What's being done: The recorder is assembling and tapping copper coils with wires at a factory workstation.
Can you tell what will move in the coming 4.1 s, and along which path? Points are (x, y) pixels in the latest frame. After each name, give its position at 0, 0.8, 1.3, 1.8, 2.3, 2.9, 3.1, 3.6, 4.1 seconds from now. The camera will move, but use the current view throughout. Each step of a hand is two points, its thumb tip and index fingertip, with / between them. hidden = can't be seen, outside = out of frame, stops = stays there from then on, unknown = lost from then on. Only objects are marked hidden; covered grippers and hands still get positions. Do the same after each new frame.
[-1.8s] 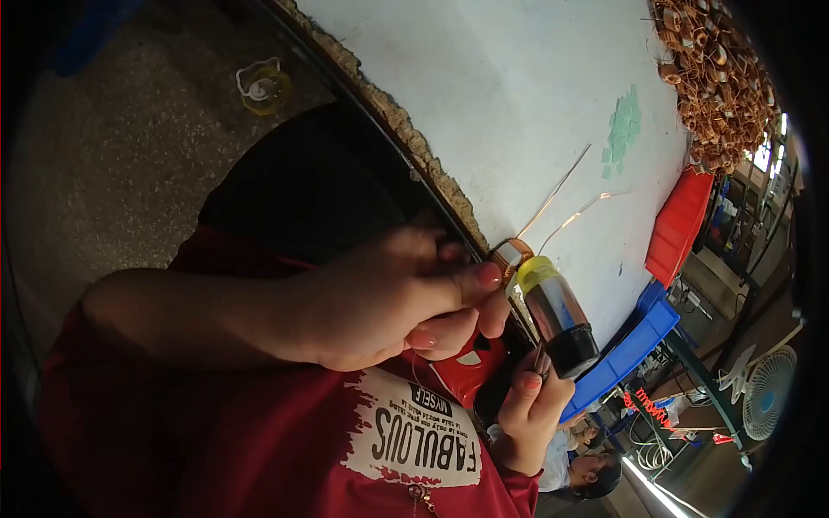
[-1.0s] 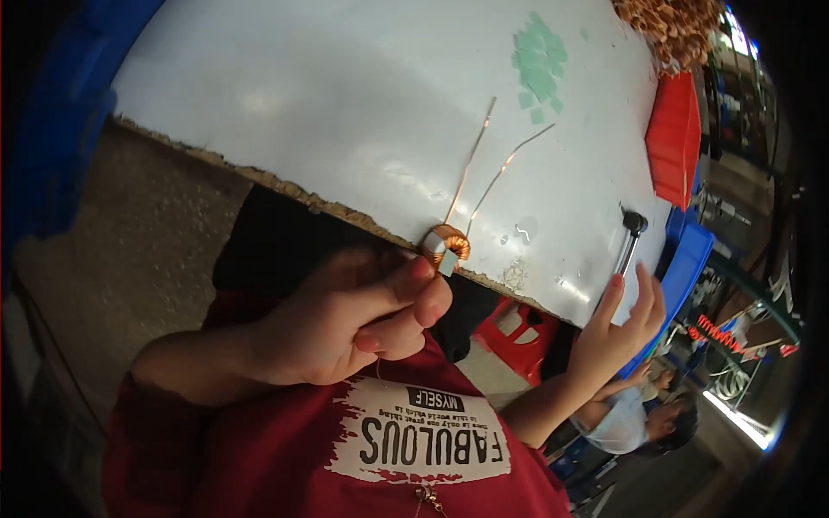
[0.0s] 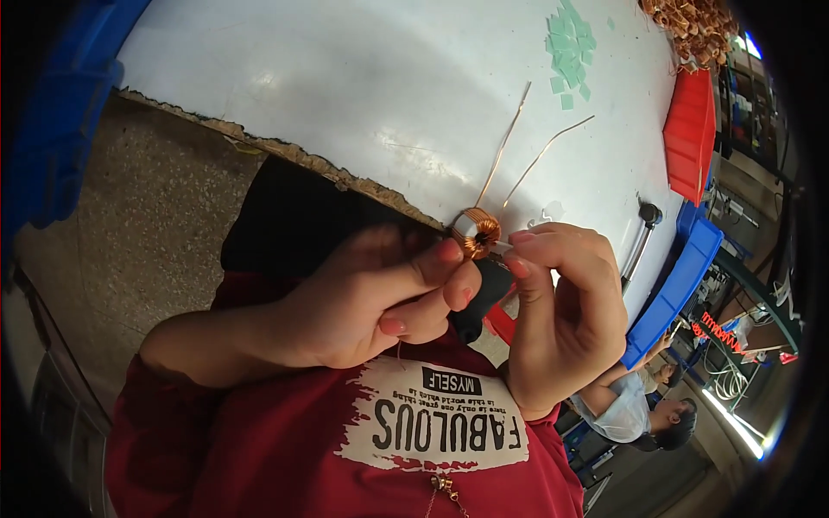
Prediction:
copper toroidal coil with wire leads: (475, 232) (476, 228) (476, 230) (473, 231) (373, 182) (390, 158) (382, 163) (383, 150) (393, 173)
small pale green spacer: (501, 247) (488, 237) (497, 242) (553, 264) (472, 219) (384, 173) (378, 174) (388, 175) (396, 176)
left hand: (448, 254)/(468, 276) (447, 245)/(474, 262) (451, 251)/(473, 267) (454, 255)/(470, 270) (348, 211)/(340, 154) (356, 209)/(364, 142) (361, 213)/(359, 145) (371, 196)/(364, 138) (370, 196)/(366, 151)
right hand: (504, 261)/(520, 247) (507, 257)/(502, 244) (497, 255)/(507, 241) (541, 278)/(559, 259) (482, 247)/(484, 226) (435, 200)/(406, 170) (425, 193)/(397, 162) (413, 203)/(391, 165) (641, 269)/(659, 264)

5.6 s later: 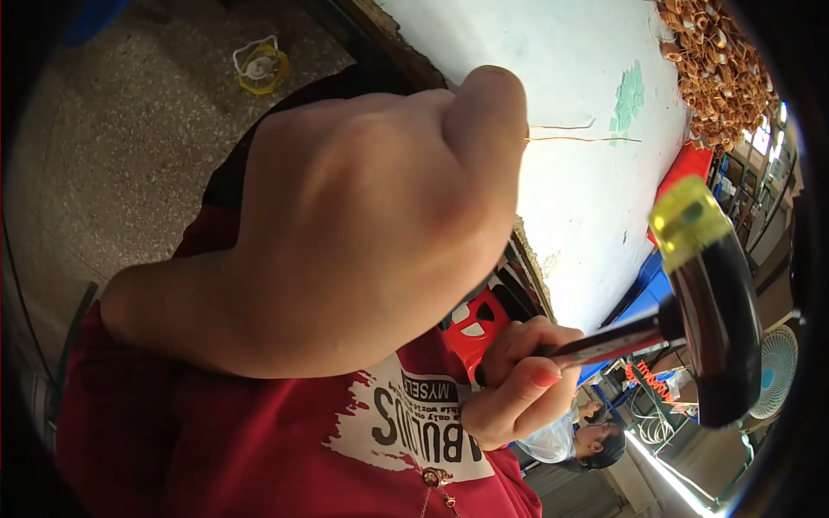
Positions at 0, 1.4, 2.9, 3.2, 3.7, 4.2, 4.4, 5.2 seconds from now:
small mallet with yellow and black head: (622, 339) (570, 279) (589, 305) (599, 318) stops
copper toroidal coil with wire leads: hidden (652, 36) (652, 36) (652, 36) (653, 41) (714, 144) (657, 253) (600, 310)
right hand: (551, 359)/(515, 334) (550, 302)/(533, 295) (578, 309)/(583, 318) (638, 277)/(648, 282) (654, 56)/(672, 50) (713, 166)/(733, 160) (657, 281)/(687, 233) (614, 374)/(594, 369)

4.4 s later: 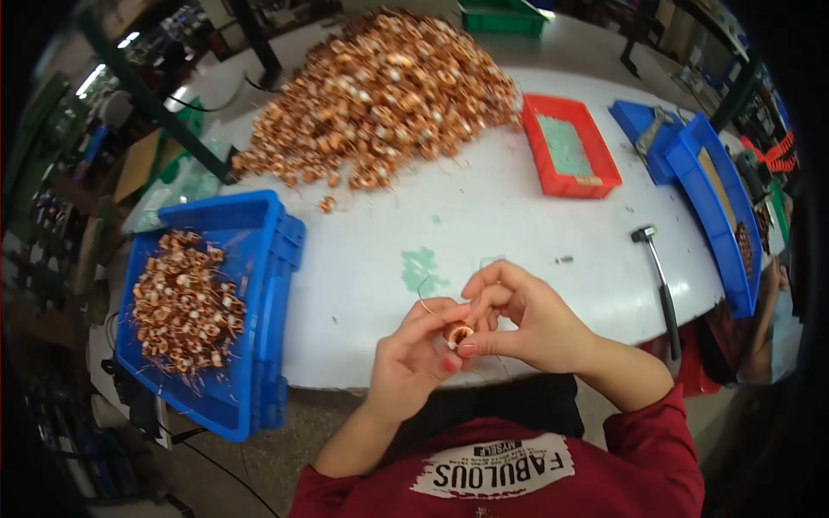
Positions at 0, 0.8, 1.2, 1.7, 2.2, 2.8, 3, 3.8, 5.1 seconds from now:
copper toroidal coil with wire leads: (457, 335) (497, 373) (501, 404) (474, 376) (472, 370) (482, 374) (496, 397) (503, 412) (441, 374)
left hand: (458, 340)/(455, 305) (488, 387)/(498, 362) (490, 418)/(508, 392) (454, 385)/(476, 350) (470, 376)/(471, 344) (495, 387)/(498, 354) (506, 400)/(503, 365) (515, 429)/(477, 407) (440, 369)/(456, 365)
right hand: (465, 347)/(464, 296) (532, 395)/(523, 402) (493, 325)/(500, 360) (531, 378)/(519, 389) (504, 441)/(501, 427) (535, 409)/(527, 397) (510, 350)/(491, 331) (551, 371)/(538, 387) (502, 396)/(495, 394)

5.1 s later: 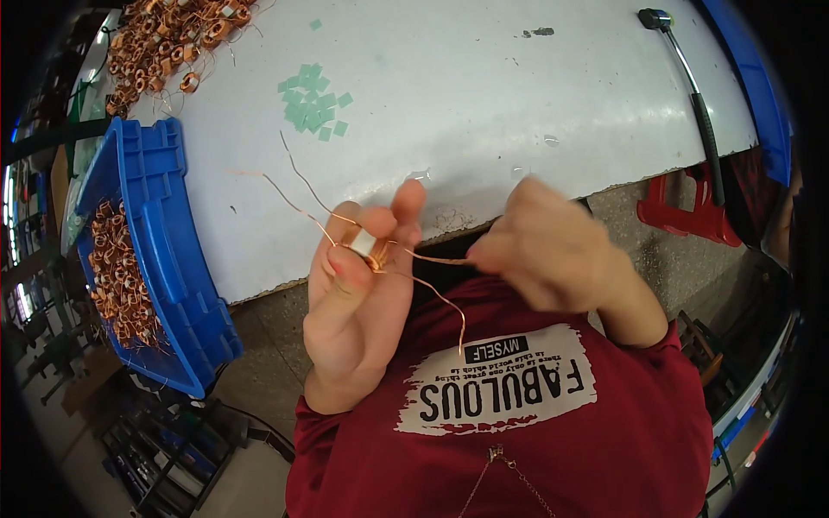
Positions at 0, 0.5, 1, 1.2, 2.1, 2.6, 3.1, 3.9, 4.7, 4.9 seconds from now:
copper toroidal coil with wire leads: (367, 249) (361, 250) (475, 287) (475, 291) (365, 301) (368, 244) (407, 234) (439, 257) (453, 241) (448, 251)
small pale green spacer: hidden hidden hidden hidden hidden hidden (461, 239) (431, 274) (468, 258) (456, 273)
left hand: (339, 254)/(374, 236) (387, 265)/(353, 205) (488, 291)/(484, 254) (486, 302)/(487, 281) (374, 317)/(396, 297) (368, 258)/(410, 231) (400, 246)/(442, 216) (423, 290)/(450, 244) (452, 281)/(448, 220) (464, 293)/(447, 226)
right hand: (480, 264)/(464, 265) (509, 240)/(493, 221) (494, 278)/(490, 291) (497, 283)/(507, 293) (376, 113)/(368, 107) (464, 167)/(451, 161) (468, 251)/(468, 241) (446, 300)/(424, 284) (483, 277)/(475, 221) (673, 167)/(683, 85)

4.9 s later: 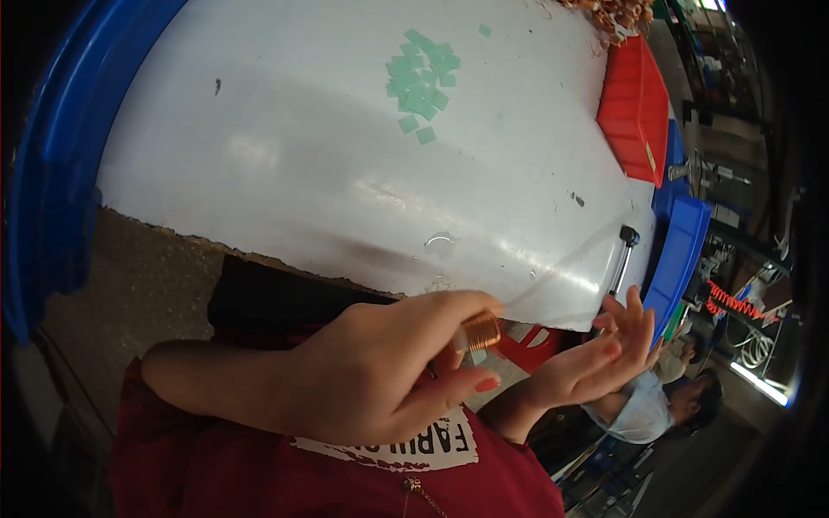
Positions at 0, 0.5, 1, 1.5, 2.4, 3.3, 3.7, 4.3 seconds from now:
small mallet with yellow and black head: (618, 278) (614, 290) (665, 365) (524, 346) (563, 355) (536, 342) (499, 328) (624, 314)
copper toroidal coil with wire leads: (477, 333) (475, 358) (397, 319) (355, 279) (357, 279) (362, 274) (374, 273) (337, 330)
small pale green spacer: (478, 356) (442, 341) (403, 324) (362, 284) hidden hidden hidden hidden
left hand: (469, 373)/(498, 315) (462, 375)/(470, 345) (398, 352)/(425, 337) (345, 297)/(361, 296) (349, 295)/(362, 317) (355, 299)/(368, 311) (359, 303)/(375, 302) (354, 339)/(341, 312)
right hand: (620, 345)/(651, 309) (603, 314)/(614, 311) (631, 377)/(632, 346) (485, 378)/(501, 376) (512, 363)/(518, 342) (512, 357)/(523, 336) (497, 351)/(518, 329) (590, 331)/(558, 320)

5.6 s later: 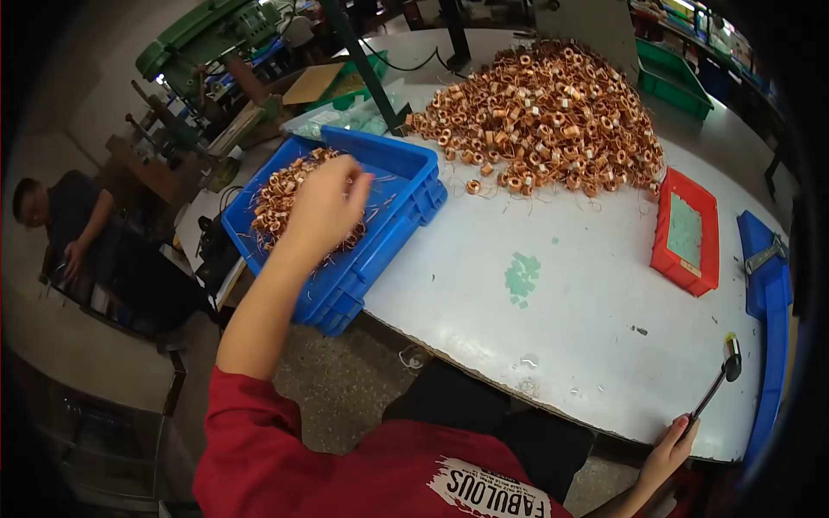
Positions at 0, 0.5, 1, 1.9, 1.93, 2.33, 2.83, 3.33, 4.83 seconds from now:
copper toroidal coil with wire leads: (473, 186) hidden hidden (555, 387) (554, 394) (549, 436) (542, 432) (532, 435) (517, 396)
left hand: (363, 183)/(353, 183) (473, 182)/(472, 172) (477, 181)/(478, 169) (547, 384)/(575, 367) (548, 395)/(575, 378) (543, 455)/(563, 428) (535, 443)/(556, 422) (515, 433)/(540, 429) (509, 389)/(535, 373)
right hand: (685, 420)/(674, 425) (679, 424)/(672, 426) (685, 424)/(675, 426) (692, 431)/(699, 438) (693, 428)/(705, 431) (579, 418)/(588, 402) (565, 415)/(579, 406) (566, 382)/(561, 401) (505, 457)/(513, 446)

